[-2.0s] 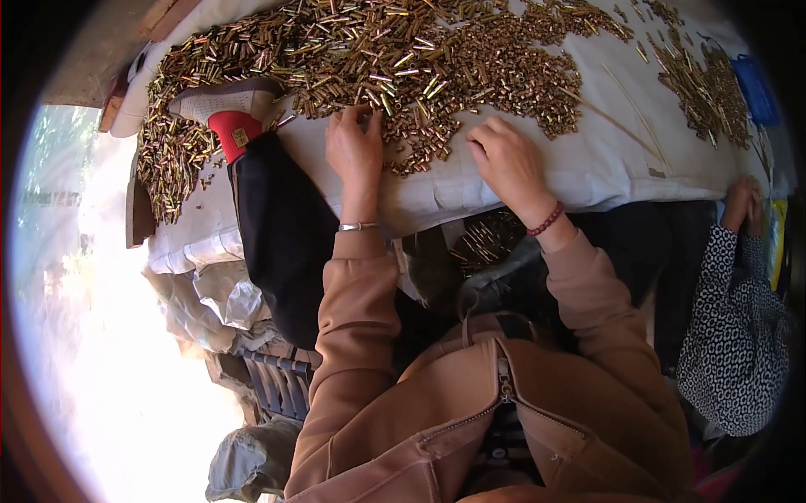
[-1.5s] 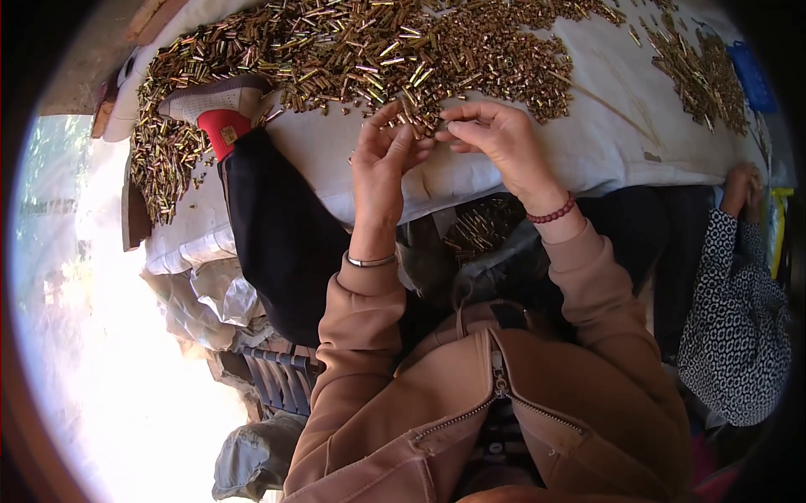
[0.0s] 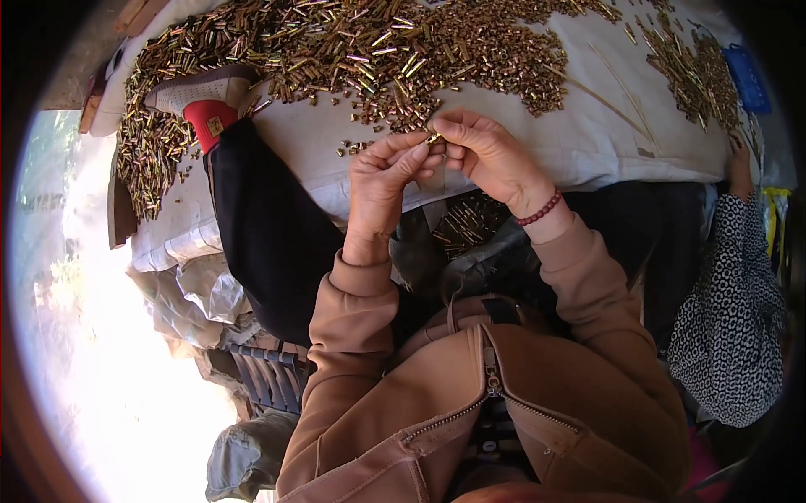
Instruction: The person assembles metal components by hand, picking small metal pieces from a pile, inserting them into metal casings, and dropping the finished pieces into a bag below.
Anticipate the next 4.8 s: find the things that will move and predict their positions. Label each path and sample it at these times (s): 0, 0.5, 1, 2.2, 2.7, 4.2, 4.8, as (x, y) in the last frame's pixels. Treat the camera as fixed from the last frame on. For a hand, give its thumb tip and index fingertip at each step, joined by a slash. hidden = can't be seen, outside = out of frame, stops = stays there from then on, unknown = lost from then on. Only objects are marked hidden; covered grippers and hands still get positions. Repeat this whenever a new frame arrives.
brass-colored metal casing: (431, 140) (430, 144) (451, 180) hidden hidden hidden hidden
brass-colored metal casing: hidden hidden hidden (388, 121) (423, 130) (428, 137) (423, 139)
left hand: (421, 148)/(426, 134) (420, 148)/(425, 135) (435, 168)/(441, 158) (386, 126)/(383, 119) (410, 136)/(419, 127) (406, 135)/(423, 133) (406, 137)/(422, 135)

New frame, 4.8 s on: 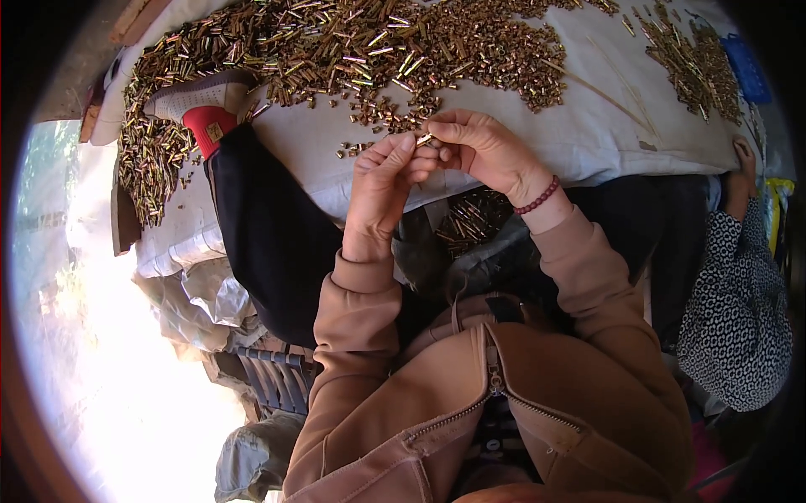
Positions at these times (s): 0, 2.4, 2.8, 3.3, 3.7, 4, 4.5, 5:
brass-colored metal casing: hidden (401, 125) (417, 132) (427, 134) (433, 134) (434, 140) (438, 138) (431, 135)
small metal insert: hidden (428, 122) (425, 128) (435, 129) (440, 129) (440, 135) (445, 134) (438, 130)
left hand: (405, 138)/(422, 135) (407, 132)/(404, 118) (398, 133)/(404, 124) (413, 138)/(423, 127) (421, 140)/(429, 129) (418, 142)/(430, 131) (425, 143)/(436, 131) (413, 138)/(428, 127)
right hand: (442, 124)/(427, 124) (441, 119)/(432, 120) (437, 123)/(430, 123) (444, 118)/(439, 121) (447, 116)/(442, 120) (447, 121)/(442, 125) (452, 122)/(447, 127) (450, 118)/(443, 121)

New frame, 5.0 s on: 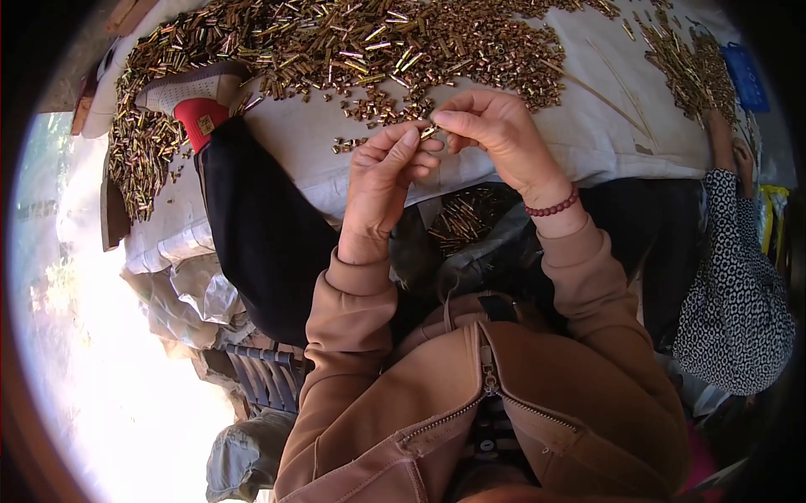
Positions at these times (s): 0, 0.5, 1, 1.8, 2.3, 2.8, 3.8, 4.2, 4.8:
brass-colored metal casing: hidden hidden hidden hidden hidden hidden (378, 120) (384, 118) (396, 117)
left hand: (409, 134)/(424, 124) (410, 133)/(425, 126) (409, 135)/(426, 131) (411, 135)/(425, 131) (418, 145)/(423, 136) (376, 90)/(371, 79) (381, 123)/(377, 109) (382, 123)/(383, 109) (385, 122)/(391, 113)
right hand: (447, 116)/(440, 118) (444, 116)/(439, 120) (444, 120)/(433, 120) (447, 113)/(433, 119) (446, 113)/(441, 104) (435, 131)/(431, 121) (460, 130)/(453, 126) (459, 127)/(460, 120) (441, 114)/(430, 110)

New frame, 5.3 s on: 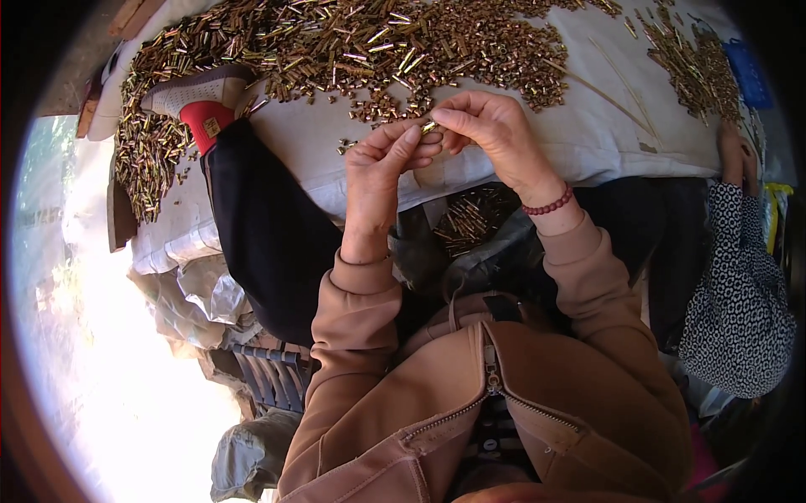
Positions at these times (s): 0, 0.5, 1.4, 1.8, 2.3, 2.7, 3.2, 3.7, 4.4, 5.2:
brass-colored metal casing: hidden hidden hidden hidden hidden (366, 109) (416, 136) (425, 145) (429, 152) hidden
small metal insert: hidden hidden hidden hidden hidden (431, 116) (423, 128) (432, 138) hidden hidden
left hand: (410, 129)/(421, 121) (410, 138)/(424, 131) (407, 141)/(420, 132) (407, 88)/(400, 81) (411, 84)/(398, 77) (375, 110)/(373, 114) (403, 137)/(409, 135) (412, 143)/(422, 141) (414, 154)/(426, 151) (397, 135)/(403, 130)
right hand: (446, 113)/(438, 118) (445, 120)/(433, 122) (439, 138)/(439, 128) (449, 135)/(445, 127) (448, 120)/(445, 114) (440, 122)/(432, 111) (436, 121)/(428, 122) (439, 125)/(436, 131) (438, 123)/(430, 127) (439, 113)/(437, 106)

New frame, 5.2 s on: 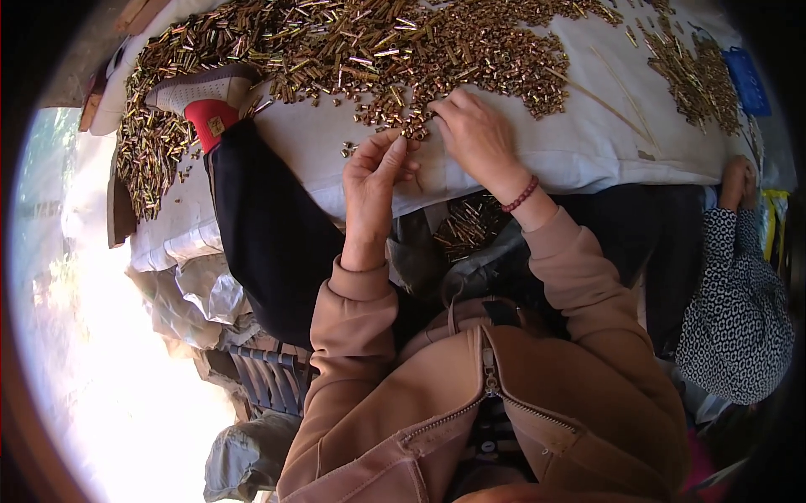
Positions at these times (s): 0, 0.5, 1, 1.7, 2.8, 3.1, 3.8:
brass-colored metal casing: (402, 136) (411, 136) (421, 144) (455, 200) hidden hidden hidden
brass-colored metal casing: hidden hidden hidden hidden (386, 109) (400, 137) (415, 145)
small metal insert: hidden hidden hidden hidden (434, 120) (415, 134) (423, 141)
left hand: (400, 139)/(406, 134) (401, 142)/(412, 132) (410, 147)/(420, 138) (441, 179)/(449, 176) (389, 118)/(385, 112) (383, 139)/(387, 129) (396, 144)/(411, 142)
right hand: (442, 119)/(440, 112) (438, 129)/(427, 125) (437, 132)/(432, 135) (451, 118)/(446, 123) (441, 125)/(438, 120) (428, 135)/(419, 130) (431, 135)/(427, 135)

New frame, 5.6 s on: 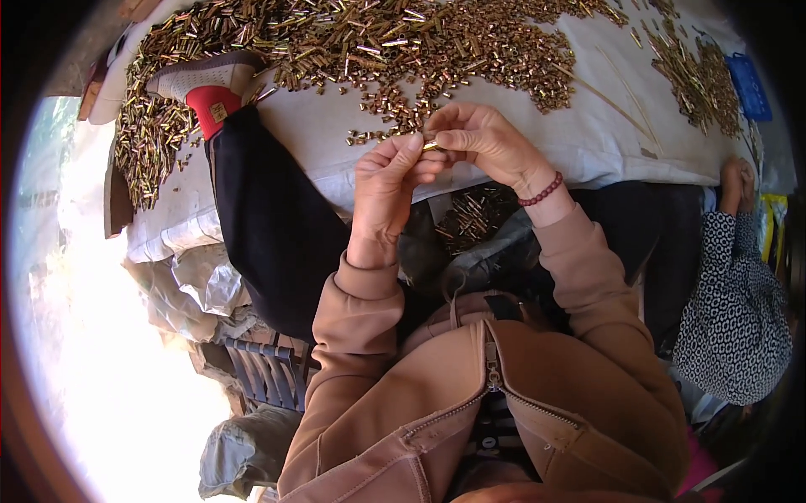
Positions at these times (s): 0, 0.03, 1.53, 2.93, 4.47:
left hand: (409, 138)/(426, 143) (412, 138)/(429, 143) (349, 64)/(336, 61) (379, 80)/(341, 64) (329, 322)/(315, 305)
right hand: (445, 136)/(436, 131) (446, 134)/(435, 130) (480, 85)/(482, 73) (368, 61)/(370, 47) (398, 152)/(384, 116)

